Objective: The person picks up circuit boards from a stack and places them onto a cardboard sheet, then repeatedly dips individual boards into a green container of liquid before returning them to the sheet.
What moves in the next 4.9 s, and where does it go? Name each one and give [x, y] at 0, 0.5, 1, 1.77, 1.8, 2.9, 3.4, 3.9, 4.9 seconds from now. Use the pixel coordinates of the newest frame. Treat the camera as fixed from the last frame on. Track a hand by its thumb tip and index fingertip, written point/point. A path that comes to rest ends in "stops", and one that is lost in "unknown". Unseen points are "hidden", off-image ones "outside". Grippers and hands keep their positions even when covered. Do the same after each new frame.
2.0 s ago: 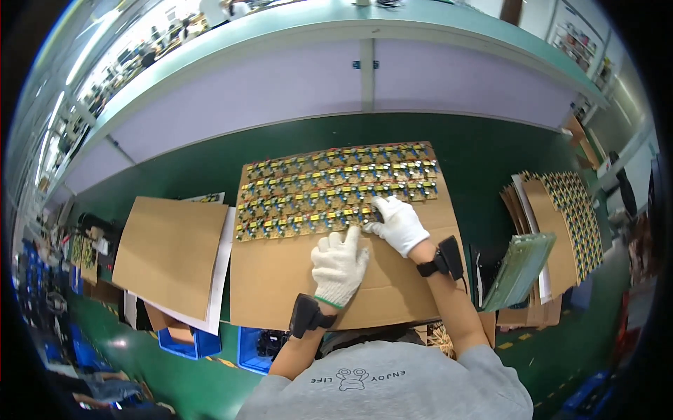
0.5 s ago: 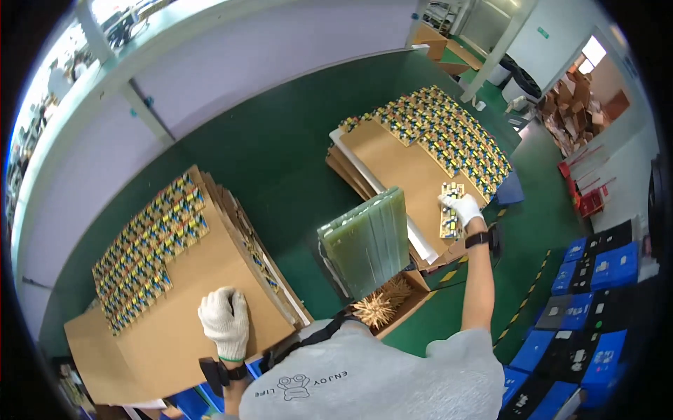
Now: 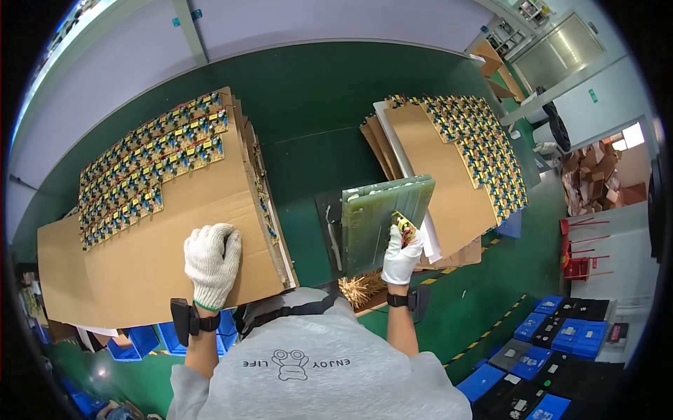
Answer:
strip of yellow circuit boards: [404, 229] [406, 229] [364, 239] [405, 233] [405, 231] [402, 225] [373, 239] [297, 257] [169, 253]
small yellow circuit board: hidden hidden hidden hidden hidden hidden hidden [313, 249] [208, 196]
left hand: [234, 236]/[230, 235] [234, 235]/[231, 233] [344, 276]/[332, 239] [319, 264]/[305, 212] [319, 264]/[305, 213] [330, 277]/[326, 235] [368, 285]/[350, 229] [291, 275]/[287, 239] [184, 261]/[147, 235]
right hand: [392, 228]/[401, 227] [405, 212]/[413, 212] [397, 233]/[392, 216] [397, 235]/[402, 235] [397, 234]/[403, 233] [414, 220]/[413, 217] [383, 252]/[386, 229] [318, 209]/[306, 235] [208, 214]/[205, 184]

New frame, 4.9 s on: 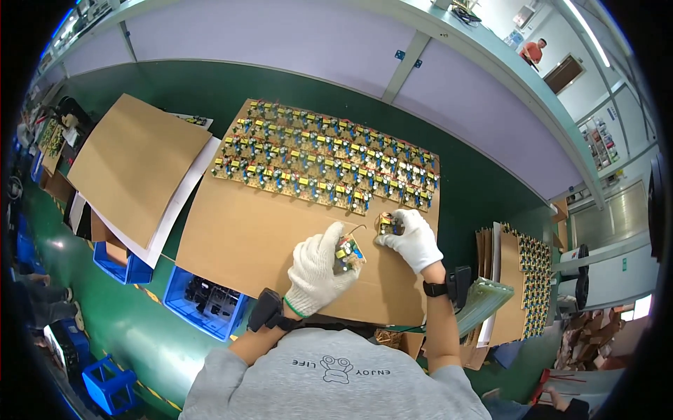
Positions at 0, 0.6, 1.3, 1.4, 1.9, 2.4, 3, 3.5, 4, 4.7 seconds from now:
strip of yellow circuit boards: [348, 253] [359, 269] [358, 268] [359, 269] [357, 266] [349, 264] [357, 267] [359, 267] [374, 269] [354, 263]
small yellow circuit board: [388, 226] [376, 208] stops
small yellow circuit board: hidden hidden [391, 248] [392, 246] [387, 241] [383, 240] [400, 230] [392, 214] stops
small yellow circuit board: hidden hidden hidden hidden hidden hidden hidden hidden [379, 271] [402, 263]
left hand: [353, 266]/[339, 225] [357, 281]/[356, 232] [364, 277]/[362, 231] [364, 276]/[363, 231] [362, 274]/[361, 230] [353, 274]/[354, 229] [363, 276]/[358, 229] [366, 279]/[352, 229] [376, 278]/[374, 226] [360, 269]/[356, 223]
right hand: [380, 239]/[391, 216] [365, 239]/[358, 256] [396, 243]/[418, 224] [391, 249]/[420, 221] [378, 248]/[404, 211] [375, 248]/[380, 224] [385, 245]/[405, 220] [395, 223]/[398, 221] [391, 241]/[379, 250] [404, 256]/[414, 244]

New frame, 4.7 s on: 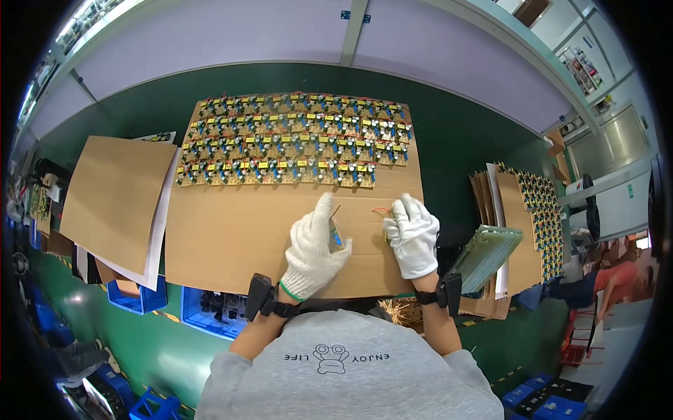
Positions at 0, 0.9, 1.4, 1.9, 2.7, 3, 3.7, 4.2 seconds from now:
strip of yellow circuit boards: [335, 237] [338, 238] [339, 239] [340, 240] [339, 239] [340, 243] [360, 232] [403, 180]
small yellow circuit board: [390, 226] [379, 218] [388, 223] [382, 221] [393, 209] [385, 178] stops
left hand: [345, 242]/[326, 195] [349, 242]/[333, 197] [350, 243]/[334, 199] [351, 244]/[336, 200] [350, 244]/[333, 199] [354, 251]/[329, 200] [312, 233]/[276, 201] [308, 232]/[286, 203]
right hand: [391, 218]/[399, 203] [366, 211]/[382, 198] [396, 213]/[391, 197] [373, 210]/[379, 199] [378, 225]/[405, 183] [375, 191]/[399, 152] [360, 243]/[368, 218] [401, 187]/[407, 170]

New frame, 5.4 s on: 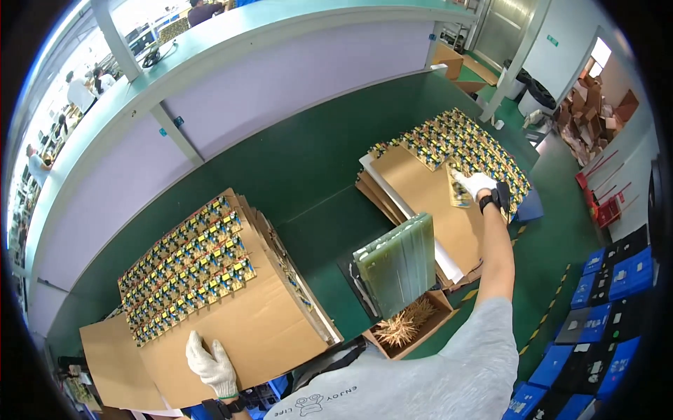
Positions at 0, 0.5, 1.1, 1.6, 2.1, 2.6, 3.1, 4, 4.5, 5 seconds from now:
strip of yellow circuit boards: [459, 185] [448, 198] [418, 261] [419, 262] [397, 290] [304, 321] [270, 351] [167, 390] [160, 385] [164, 379]
small yellow circuit board: hidden hidden hidden hidden hidden hidden hidden [186, 358] [159, 352] [142, 357]
left hand: [215, 346]/[193, 335] [208, 344]/[191, 334] [235, 324]/[218, 309] [255, 315]/[241, 301] [289, 328]/[253, 299] [275, 334]/[279, 318] [262, 352]/[245, 341] [174, 390]/[157, 381] [171, 387]/[149, 374] [176, 382]/[133, 364]
right hand: [447, 175]/[467, 186] [443, 186]/[444, 184] [404, 262]/[420, 258] [412, 253]/[424, 249] [397, 283]/[399, 256] [341, 274]/[330, 279] [257, 323]/[269, 336] [193, 364]/[181, 334] [164, 357]/[156, 341] [154, 360]/[163, 362]

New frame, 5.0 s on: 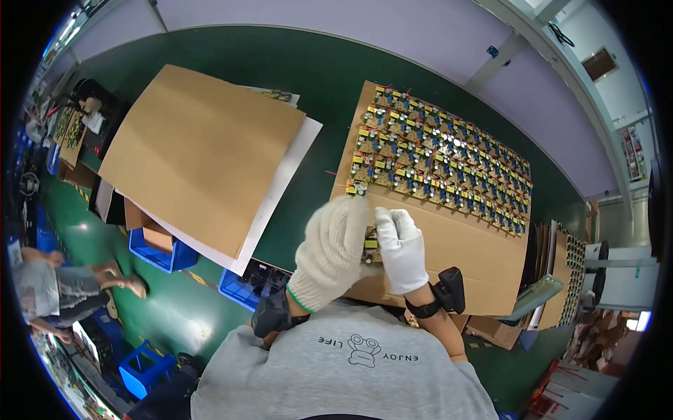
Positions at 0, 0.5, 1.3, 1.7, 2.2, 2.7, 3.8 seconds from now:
strip of yellow circuit boards: [369, 247] [371, 251] [368, 264] [364, 254] [331, 219] [393, 254] [393, 220]
small yellow circuit board: hidden hidden [389, 248] [386, 249] [379, 210] [375, 201] hidden
left hand: [370, 257]/[357, 198] [366, 259]/[368, 229] [369, 276]/[377, 246] [360, 273]/[364, 242] [342, 246]/[314, 177] [385, 259]/[399, 211] [389, 239]/[395, 215]
right hand: [377, 214]/[376, 222] [386, 219]/[379, 227] [396, 228]/[389, 231] [388, 235]/[396, 220] [368, 227]/[388, 199] [402, 226]/[391, 235] [407, 252]/[421, 218]

